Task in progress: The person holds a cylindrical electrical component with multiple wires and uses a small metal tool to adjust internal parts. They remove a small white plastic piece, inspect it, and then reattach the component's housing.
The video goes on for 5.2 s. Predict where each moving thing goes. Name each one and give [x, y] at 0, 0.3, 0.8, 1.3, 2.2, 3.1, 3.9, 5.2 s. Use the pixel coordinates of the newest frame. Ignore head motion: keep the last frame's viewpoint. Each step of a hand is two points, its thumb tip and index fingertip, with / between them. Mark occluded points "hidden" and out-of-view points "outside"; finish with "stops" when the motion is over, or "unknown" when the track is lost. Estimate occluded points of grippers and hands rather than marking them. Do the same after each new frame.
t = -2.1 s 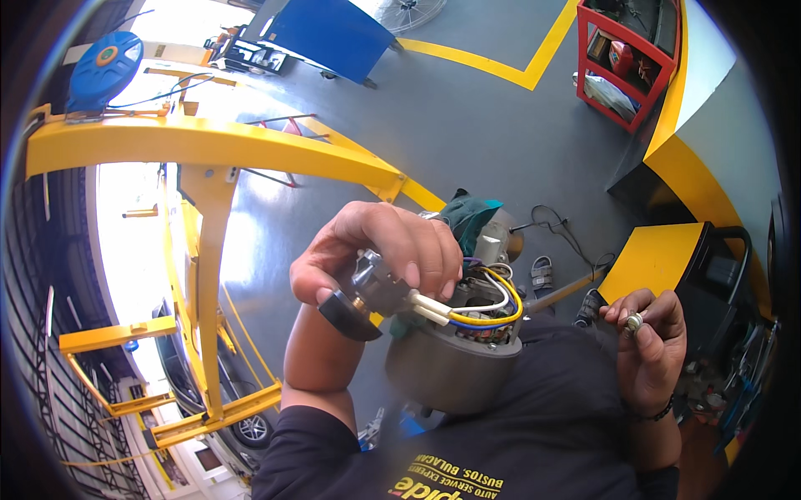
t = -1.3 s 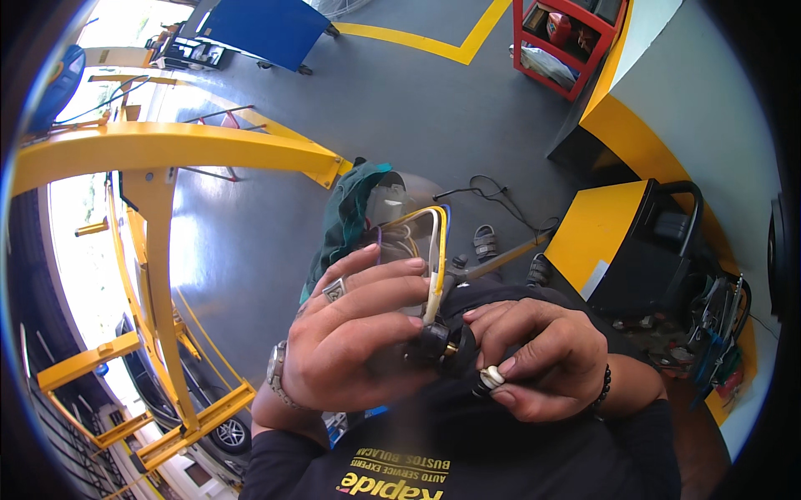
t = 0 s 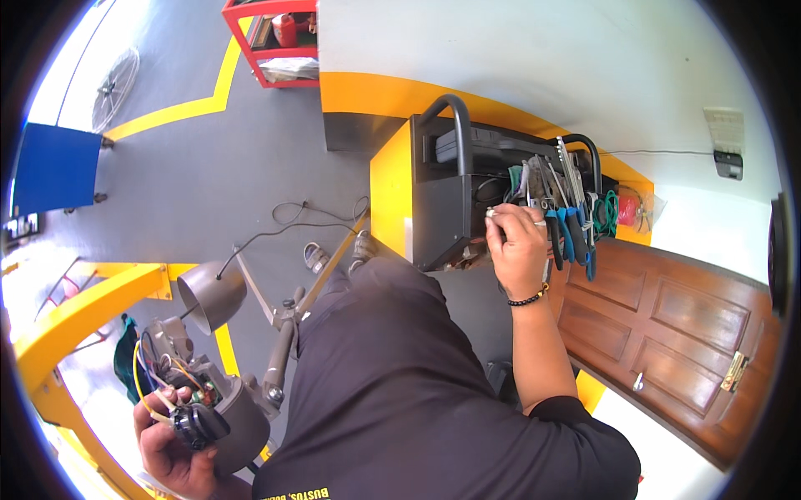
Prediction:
black rotary switch with wires: [196, 425] [189, 419] [189, 423] [212, 391] [216, 405] [206, 374] [225, 335] [206, 244]
left hand: [211, 456]/[181, 422] [199, 443]/[168, 415] [209, 449]/[166, 419] [223, 417]/[186, 398] [230, 434]/[188, 419] [222, 411]/[173, 382] [203, 355]/[174, 324] [80, 376]/[52, 345]
right hand: [491, 221]/[496, 220] [491, 224]/[497, 222] [506, 222]/[513, 220] [462, 297]/[463, 279] [250, 410]/[194, 380] [249, 375]/[195, 336] [246, 321]/[203, 271] [221, 239]/[198, 214]

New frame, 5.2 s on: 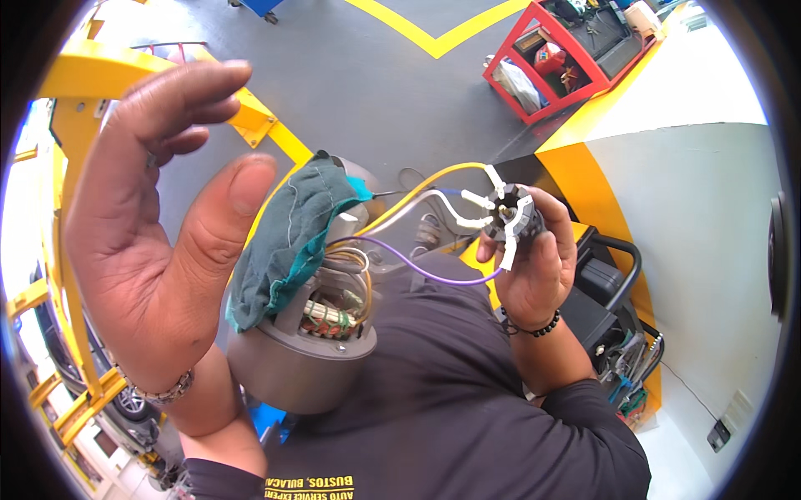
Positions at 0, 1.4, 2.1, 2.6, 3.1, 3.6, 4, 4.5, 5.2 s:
black rotary switch with wires: [513, 216] [471, 291] [473, 285] [473, 281] [475, 281] [478, 280] [476, 272] [487, 221] [473, 317]
grey dome-shaped motor cover: [358, 184] [401, 119] [399, 129] [409, 137] [353, 160] [346, 202] [355, 170] [462, 67] [459, 120]
left hand: [244, 173]/[222, 72] [336, 158]/[334, 152] [316, 152]/[318, 132] [326, 147]/[341, 111] [321, 146]/[324, 135] [331, 166]/[324, 165] [330, 161]/[308, 132] [341, 163]/[368, 141] [374, 252]/[384, 138]
right hand: [551, 241]/[520, 184] [469, 318]/[486, 276] [471, 317]/[490, 258] [468, 312]/[483, 255] [470, 310]/[486, 255] [474, 312]/[490, 256] [471, 302]/[488, 242] [470, 258]/[497, 193] [461, 331]/[485, 291]

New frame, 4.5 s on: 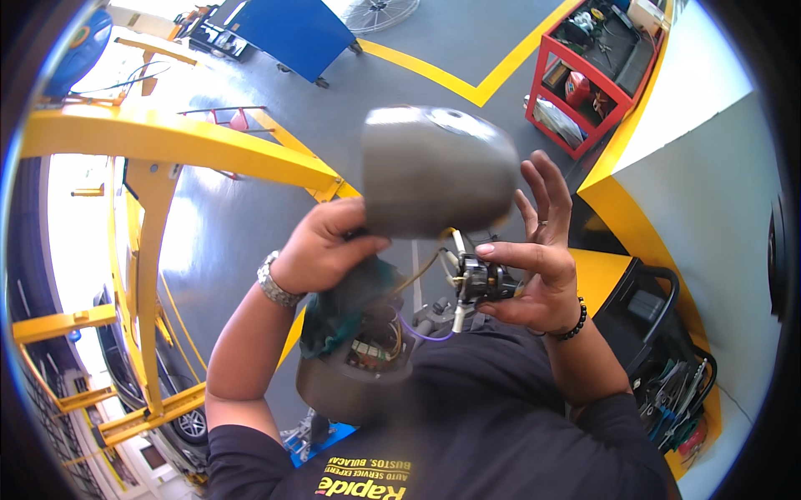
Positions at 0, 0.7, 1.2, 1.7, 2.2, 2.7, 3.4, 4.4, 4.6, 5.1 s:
black rotary switch with wires: [483, 281] [473, 355] [492, 318] [498, 341] [500, 350] [505, 349] [506, 315] [467, 247] [457, 221] [430, 190]
grey dome-shaped motor cover: [438, 171] [429, 224] [427, 215] [444, 225] [443, 221] [437, 218] [444, 219] [414, 223] stops
left hand: [379, 242]/[397, 224] [387, 310]/[398, 229] [391, 296]/[411, 271] [418, 315]/[435, 294] [419, 313]/[439, 291] [421, 311]/[439, 283] [416, 313]/[432, 289] [365, 251]/[398, 221] [349, 221]/[385, 197] [339, 201]/[371, 185]
right hand: [477, 310]/[483, 260] [471, 367]/[474, 335] [473, 346]/[502, 298] [483, 359]/[508, 319] [489, 379]/[525, 335] [489, 394]/[525, 335] [477, 355]/[518, 307] [468, 274]/[458, 213] [477, 248]/[451, 164] [467, 218]/[402, 136]

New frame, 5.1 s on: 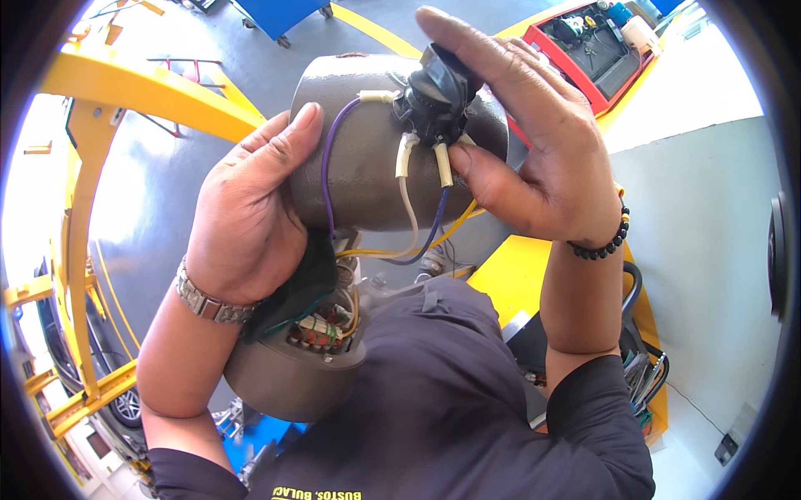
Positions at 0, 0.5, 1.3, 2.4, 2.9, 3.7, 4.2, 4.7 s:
black rotary switch with wires: [437, 100] [468, 91] [421, 100] [474, 289] [452, 297] [465, 264] [467, 270] [489, 289]
grey dome-shaped motor cover: [394, 147] [377, 143] [395, 143] [451, 148] [439, 164] [431, 160] [434, 161] [442, 159]
left hand: [302, 110]/[346, 99] [296, 101]/[357, 97] [278, 114]/[328, 104] [324, 264]/[355, 187] [309, 277]/[307, 218] [315, 261]/[328, 183] [320, 271]/[330, 200] [376, 193]/[398, 146]
right hand: [473, 149]/[422, 24] [506, 140]/[502, 20] [479, 180]/[437, 52] [463, 294]/[558, 255] [462, 298]/[521, 281] [463, 273]/[525, 240] [467, 273]/[522, 248] [472, 301]/[496, 301]

